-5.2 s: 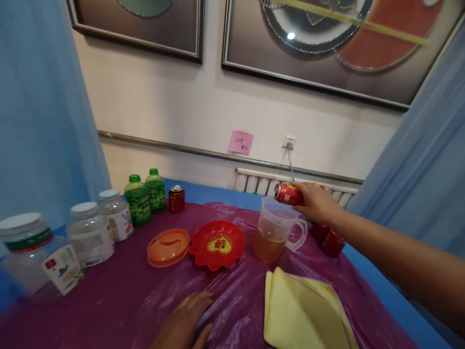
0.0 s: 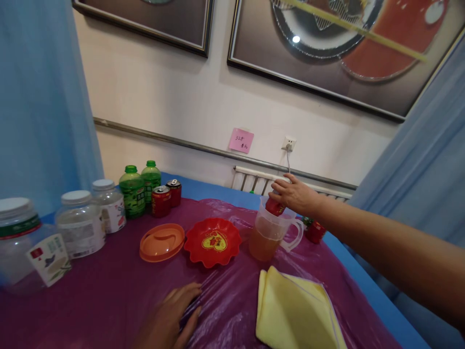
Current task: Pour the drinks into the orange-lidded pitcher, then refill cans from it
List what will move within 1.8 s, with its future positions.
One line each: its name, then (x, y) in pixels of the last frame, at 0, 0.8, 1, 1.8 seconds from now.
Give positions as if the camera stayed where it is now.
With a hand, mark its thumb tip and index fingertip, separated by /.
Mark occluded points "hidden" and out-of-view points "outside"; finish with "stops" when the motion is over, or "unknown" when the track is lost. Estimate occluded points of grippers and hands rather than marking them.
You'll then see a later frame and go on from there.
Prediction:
red drink can: (276, 204) (282, 195) (283, 196) (303, 190)
left hand: (198, 309)/(202, 292) (196, 309)/(201, 291) (196, 309)/(201, 291) (194, 322)/(205, 300)
right hand: (278, 197)/(271, 196) (288, 190)/(280, 187) (288, 192)/(281, 189) (297, 194)/(304, 193)

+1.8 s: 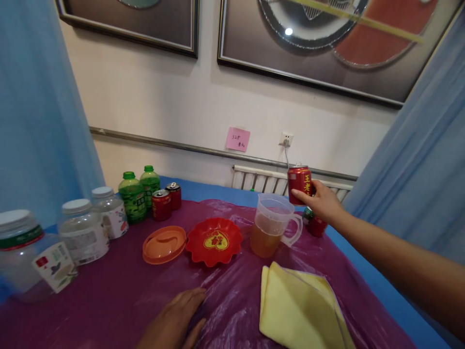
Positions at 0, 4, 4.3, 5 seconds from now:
red drink can: (299, 185) (144, 216) stops
red drink can: (318, 225) (274, 204) stops
right hand: (293, 189)/(300, 188) (278, 199)/(268, 199) (273, 201)/(263, 201) (279, 200)/(267, 199)

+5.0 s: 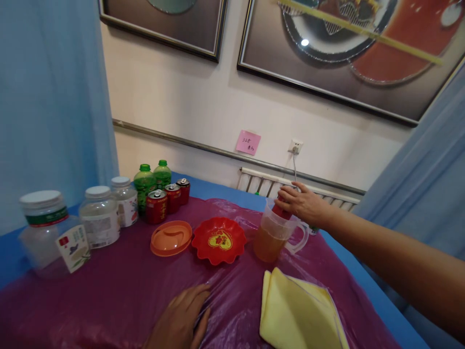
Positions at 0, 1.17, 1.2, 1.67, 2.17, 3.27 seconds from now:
red drink can: (283, 207) (290, 199) (290, 199) (292, 201) (282, 240) hidden
left hand: (206, 311)/(212, 292) (203, 309)/(211, 294) (204, 309)/(211, 294) (203, 311)/(211, 294) (205, 321)/(209, 282) unknown
right hand: (288, 204)/(276, 202) (298, 199)/(287, 193) (298, 199)/(287, 194) (305, 202)/(293, 192) (275, 257)/(281, 231) outside/(208, 327)

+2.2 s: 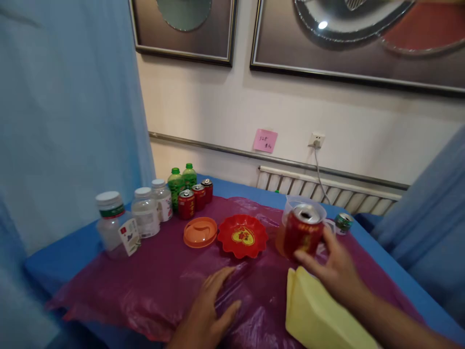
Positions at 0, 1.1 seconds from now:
right hand: (296, 250)/(303, 224) (247, 336)/(236, 308)

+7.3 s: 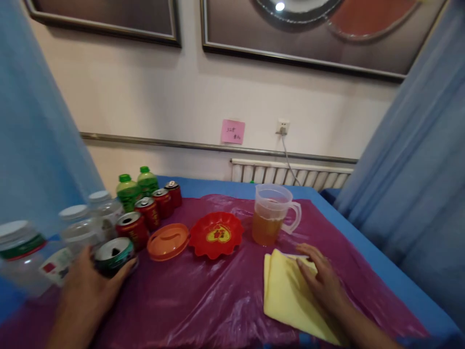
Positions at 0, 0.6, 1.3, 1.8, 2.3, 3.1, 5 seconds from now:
clear plastic pitcher: (270, 215) (270, 215) (269, 211) (272, 210) (281, 207) (270, 201) (268, 210)
right hand: (301, 261)/(296, 251) (318, 212)/(321, 211) (313, 209)/(317, 212) (315, 212)/(318, 212) (320, 216)/(323, 214) (332, 215)/(335, 218) (347, 281)/(346, 277)

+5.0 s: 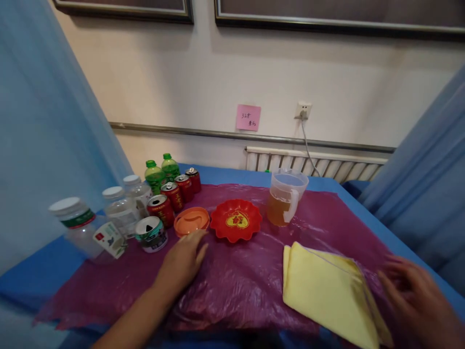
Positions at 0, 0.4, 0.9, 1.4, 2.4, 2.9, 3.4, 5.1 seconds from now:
clear plastic pitcher: (285, 198) (285, 198) (285, 198) (285, 198) (285, 198) (285, 198) (285, 198) (294, 204)
orange pitcher lid: (192, 222) (191, 223) (211, 229) (277, 219) (288, 171) (286, 177) (280, 178) (302, 183)
left hand: (205, 246)/(209, 235) (187, 241)/(191, 245) (201, 249)/(201, 253) (261, 238)/(255, 238) (261, 273)/(270, 275) (257, 273)/(266, 274) (258, 273)/(267, 273) (262, 277)/(267, 275)
right hand: (367, 275)/(365, 270) (269, 282)/(269, 283) (246, 279)/(253, 241) (253, 238)/(308, 206) (271, 165)/(286, 171) (266, 176)/(281, 176) (279, 174)/(291, 178) (309, 175)/(310, 185)

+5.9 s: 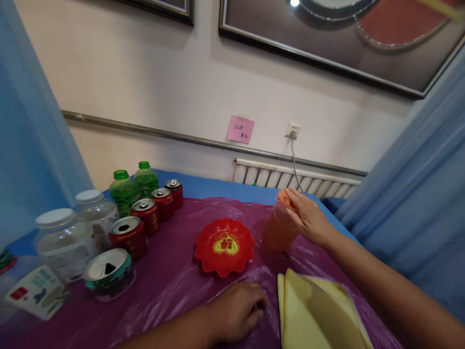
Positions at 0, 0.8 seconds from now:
clear plastic pitcher: (281, 226) (290, 230)
orange pitcher lid: (286, 201) (298, 204)
left hand: (257, 323)/(267, 321) outside
right hand: (290, 208)/(284, 198) (283, 322)/(273, 307)

